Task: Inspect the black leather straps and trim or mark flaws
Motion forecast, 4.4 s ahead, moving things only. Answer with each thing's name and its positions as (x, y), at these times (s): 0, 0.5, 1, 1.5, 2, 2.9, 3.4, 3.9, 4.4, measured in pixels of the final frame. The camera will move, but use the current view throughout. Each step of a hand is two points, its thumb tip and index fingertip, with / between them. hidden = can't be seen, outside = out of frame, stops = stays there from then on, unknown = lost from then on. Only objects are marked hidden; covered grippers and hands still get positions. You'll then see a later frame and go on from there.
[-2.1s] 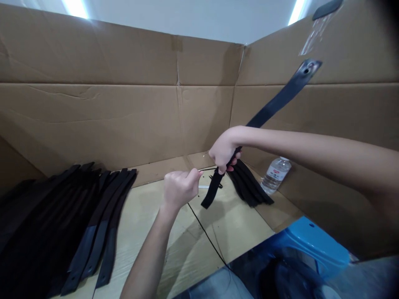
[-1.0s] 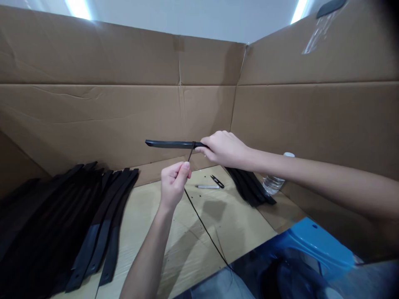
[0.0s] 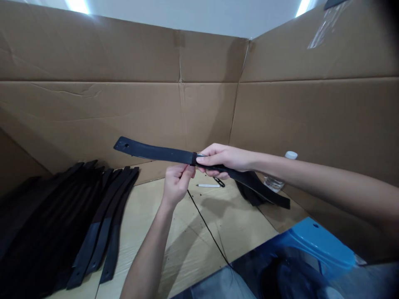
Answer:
curved black strap: (209, 162) (223, 179) (239, 195) (244, 153) (240, 148) (201, 155) (197, 167) (190, 172) (190, 172)
thin black cord: (203, 218) (208, 228) (204, 224) (204, 214) (203, 223) (197, 213) (190, 206) (178, 201) (183, 201)
left hand: (193, 165)/(192, 181) (210, 189)/(209, 198) (207, 190)/(196, 199) (205, 184)/(196, 195) (207, 181)/(203, 191) (185, 158)/(187, 166) (183, 160)/(183, 170) (184, 168)/(180, 176) (187, 165)/(188, 166)
right hand: (194, 162)/(205, 172) (214, 193)/(232, 192) (233, 216)/(250, 207) (229, 184)/(242, 179) (224, 176)/(231, 173) (186, 148)/(196, 160) (185, 153)/(185, 167) (176, 177)/(180, 178) (181, 178)/(184, 179)

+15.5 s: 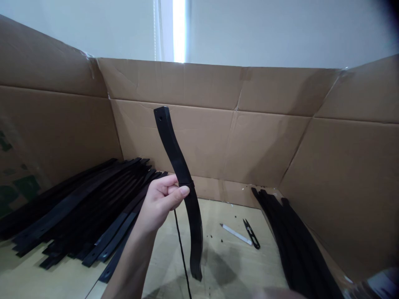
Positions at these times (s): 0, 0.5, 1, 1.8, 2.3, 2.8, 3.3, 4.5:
curved black strap: (188, 191) (199, 199) (208, 192) (201, 207) (203, 193) (205, 193) (209, 199) (204, 196)
thin black cord: (181, 248) (187, 247) (188, 250) (184, 236) (176, 219) (179, 225) (179, 226) (181, 228)
left hand: (187, 188)/(191, 186) (191, 181)/(189, 188) (192, 185)/(196, 182) (187, 194)/(193, 180) (192, 187)/(191, 181) (188, 182)/(190, 178) (189, 182)/(195, 180) (186, 180)/(186, 179)

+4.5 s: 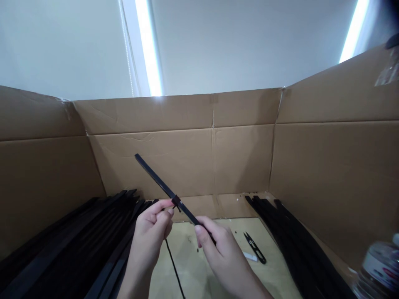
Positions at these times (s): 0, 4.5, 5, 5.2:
curved black strap: (193, 219) (168, 232) (191, 220) (198, 220)
thin black cord: (173, 264) (159, 274) (168, 275) (171, 275)
left hand: (173, 207)/(174, 206) (161, 215)/(162, 215) (175, 211)/(177, 202) (174, 213)/(180, 200)
right hand: (197, 225)/(190, 232) (197, 259)/(195, 229) (203, 231)/(192, 221) (209, 227)/(198, 216)

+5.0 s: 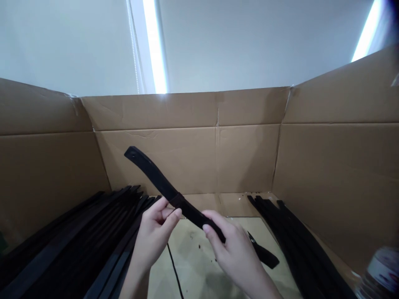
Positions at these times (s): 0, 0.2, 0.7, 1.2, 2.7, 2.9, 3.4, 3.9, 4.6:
curved black strap: (196, 217) (203, 216) (204, 221) (201, 230) (199, 229) (198, 227) (210, 215) (211, 211) (196, 230)
thin black cord: (175, 267) (177, 268) (179, 264) (185, 267) (182, 268) (182, 266) (177, 263) (177, 266) (182, 273)
left hand: (181, 207)/(182, 198) (180, 209)/(185, 197) (180, 206)/(188, 203) (180, 213)/(190, 203) (180, 223)/(182, 207) (182, 216)/(177, 213) (184, 208)/(174, 220) (185, 212)/(172, 223) (185, 208)/(183, 204)
right hand: (208, 227)/(197, 217) (214, 224)/(203, 213) (211, 227)/(198, 213) (205, 241)/(192, 233) (202, 236)/(198, 251) (198, 234)/(193, 232) (204, 220)/(204, 218) (206, 217)/(208, 224) (184, 255)/(194, 248)

